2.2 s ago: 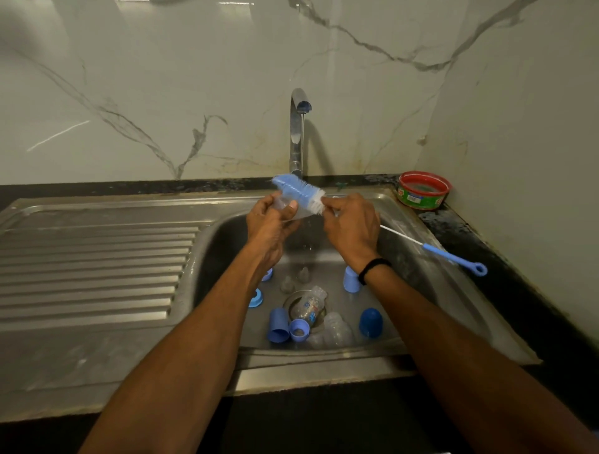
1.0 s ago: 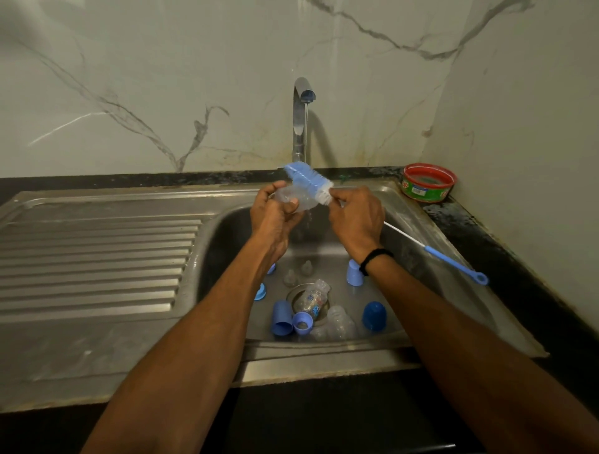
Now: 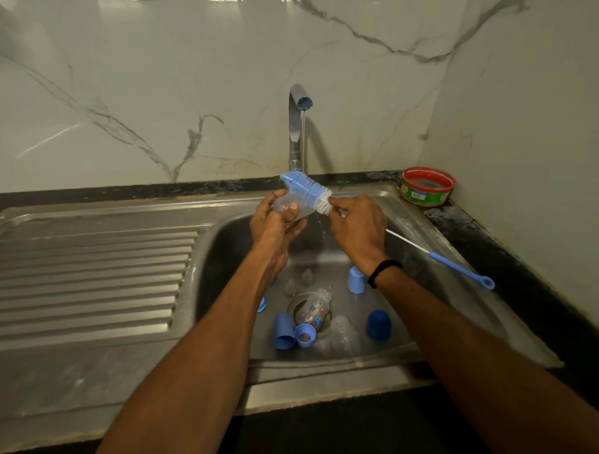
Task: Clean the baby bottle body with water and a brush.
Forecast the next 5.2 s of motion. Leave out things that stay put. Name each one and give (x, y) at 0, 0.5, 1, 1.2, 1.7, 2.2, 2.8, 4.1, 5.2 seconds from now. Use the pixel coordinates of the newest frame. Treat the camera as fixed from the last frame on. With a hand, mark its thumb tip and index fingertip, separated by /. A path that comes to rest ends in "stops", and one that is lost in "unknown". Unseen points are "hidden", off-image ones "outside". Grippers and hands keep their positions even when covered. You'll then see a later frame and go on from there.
clear plastic baby bottle body: (293, 205) (288, 203) (290, 201) (289, 200) (293, 203) (290, 203) (292, 209) (287, 208) (317, 244)
blue and white long-handled bottle brush: (307, 191) (299, 189) (302, 189) (300, 188) (314, 189) (310, 190) (304, 192) (300, 191) (342, 186)
left hand: (295, 209)/(286, 194) (297, 207)/(282, 192) (296, 209)/(285, 193) (294, 205)/(282, 192) (293, 215)/(281, 194) (293, 214)/(279, 194) (294, 207)/(286, 199) (275, 200)/(283, 204) (325, 248)/(311, 237)
right hand: (331, 209)/(335, 194) (327, 210)/(329, 195) (333, 207)/(333, 195) (332, 205)/(334, 191) (328, 209)/(330, 195) (325, 210)/(328, 196) (328, 209)/(330, 196) (329, 208)/(327, 194) (362, 201)/(359, 194)

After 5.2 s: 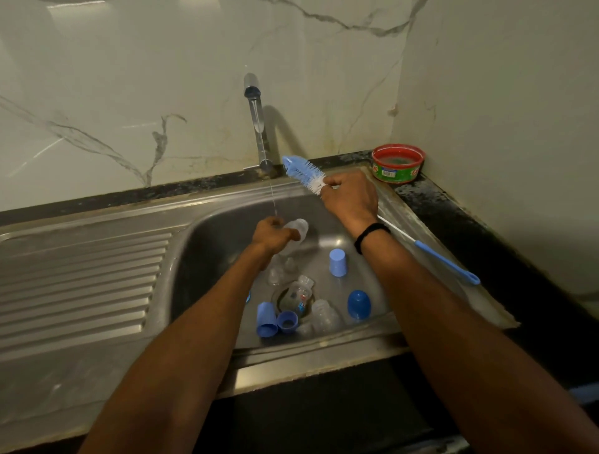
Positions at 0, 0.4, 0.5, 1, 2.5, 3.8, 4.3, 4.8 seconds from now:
clear plastic baby bottle body: (293, 233) (317, 236) (322, 234) (316, 231) (291, 230) (275, 218) (269, 219) (260, 220)
blue and white long-handled bottle brush: (305, 173) (311, 172) (311, 170) (308, 174) (286, 204) (286, 202) (278, 205) (291, 202)
left hand: (301, 236)/(288, 227) (327, 244)/(312, 237) (330, 247)/(316, 236) (323, 244)/(305, 224) (291, 223)/(288, 221) (269, 203)/(273, 213) (260, 206)/(264, 220) (263, 212)/(236, 208)
right hand: (326, 186)/(324, 179) (332, 185)/(330, 183) (332, 185)/(330, 182) (329, 186)/(327, 179) (303, 214)/(310, 201) (300, 213)/(303, 208) (295, 214)/(296, 208) (306, 212)/(313, 210)

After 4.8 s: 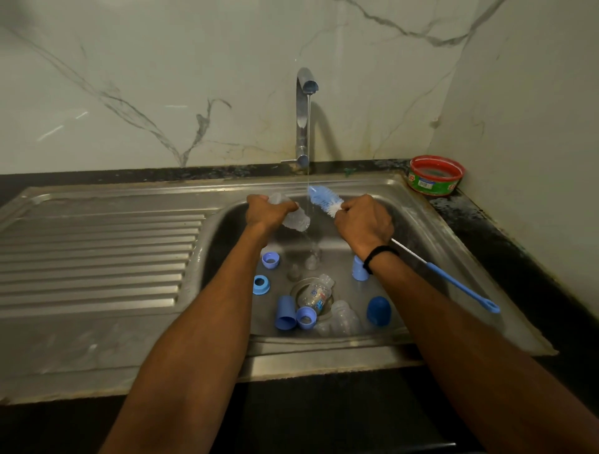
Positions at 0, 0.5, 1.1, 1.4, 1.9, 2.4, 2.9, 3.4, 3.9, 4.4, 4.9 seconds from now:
clear plastic baby bottle body: (290, 213) (270, 223) (267, 205) (262, 196) (260, 198) (259, 207) (259, 212) (257, 218) (252, 227) (246, 204) (307, 180)
blue and white long-handled bottle brush: (326, 199) (321, 217) (320, 210) (321, 211) (316, 212) (314, 214) (314, 208) (313, 214) (308, 211) (301, 233) (322, 228)
left hand: (295, 206)/(267, 199) (283, 214)/(253, 197) (279, 206)/(251, 185) (280, 213)/(253, 187) (278, 211)/(250, 183) (274, 213)/(243, 185) (270, 215)/(237, 190) (267, 210)/(236, 196) (259, 215)/(235, 208) (233, 194)/(237, 210) (297, 181)/(310, 184)
right hand: (340, 211)/(345, 211) (337, 219)/(350, 214) (337, 217)/(349, 212) (337, 216)/(350, 212) (332, 218)/(346, 214) (329, 220)/(345, 213) (328, 220)/(336, 216) (330, 227)/(336, 214) (323, 223)/(331, 220) (318, 232)/(337, 234) (332, 225)/(354, 217)

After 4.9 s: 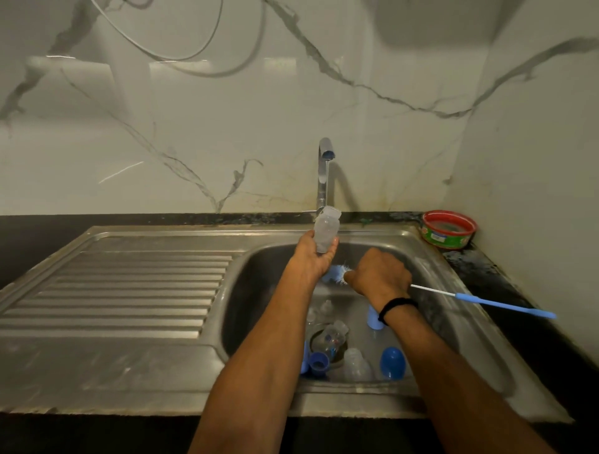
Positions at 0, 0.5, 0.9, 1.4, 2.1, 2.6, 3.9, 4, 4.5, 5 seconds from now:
clear plastic baby bottle body: (326, 229) (322, 225) (325, 223) (325, 226) (324, 226) (327, 213) (304, 239) (304, 243) (301, 252) (299, 256)
blue and white long-handled bottle brush: (337, 274) (340, 271) (343, 268) (345, 269) (344, 269) (344, 269) (347, 260) (348, 263) (349, 259) (344, 264)
left hand: (317, 230)/(329, 233) (323, 223)/(324, 227) (337, 230)/(323, 235) (337, 237)/(321, 230) (337, 236)/(322, 230) (341, 223)/(323, 216) (317, 254)/(299, 218) (315, 259)/(298, 221) (309, 271)/(293, 232) (308, 272)/(297, 233)
right hand: (347, 272)/(367, 266) (354, 270)/(373, 267) (355, 268)/(376, 264) (359, 269)/(379, 266) (358, 268)/(378, 265) (357, 269)/(377, 267) (362, 261)/(379, 259) stops

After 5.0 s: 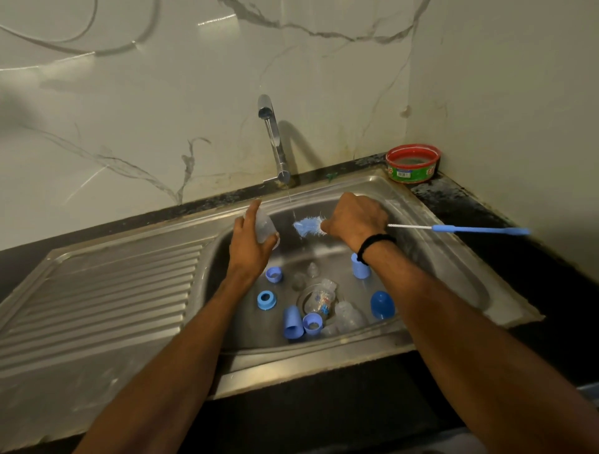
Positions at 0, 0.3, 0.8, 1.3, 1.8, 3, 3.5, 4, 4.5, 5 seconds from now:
clear plastic baby bottle body: (266, 228) (263, 227) (272, 232) (271, 232) (274, 238) (275, 240) (274, 233) (278, 241) (261, 222) (267, 224)
left hand: (279, 242)/(259, 206) (277, 239)/(255, 204) (284, 237)/(259, 202) (281, 237)/(258, 203) (282, 243)/(261, 209) (288, 248)/(267, 214) (286, 242)/(264, 207) (288, 246)/(268, 211) (273, 236)/(254, 216) (255, 236)/(268, 210)
right hand: (325, 219)/(342, 213) (325, 220)/(341, 216) (323, 231)/(333, 225) (317, 236)/(326, 230) (323, 230)/(332, 225) (325, 227)/(334, 222) (325, 229)/(335, 223) (326, 229)/(334, 225) (331, 224)/(339, 220) (329, 216)/(337, 212)

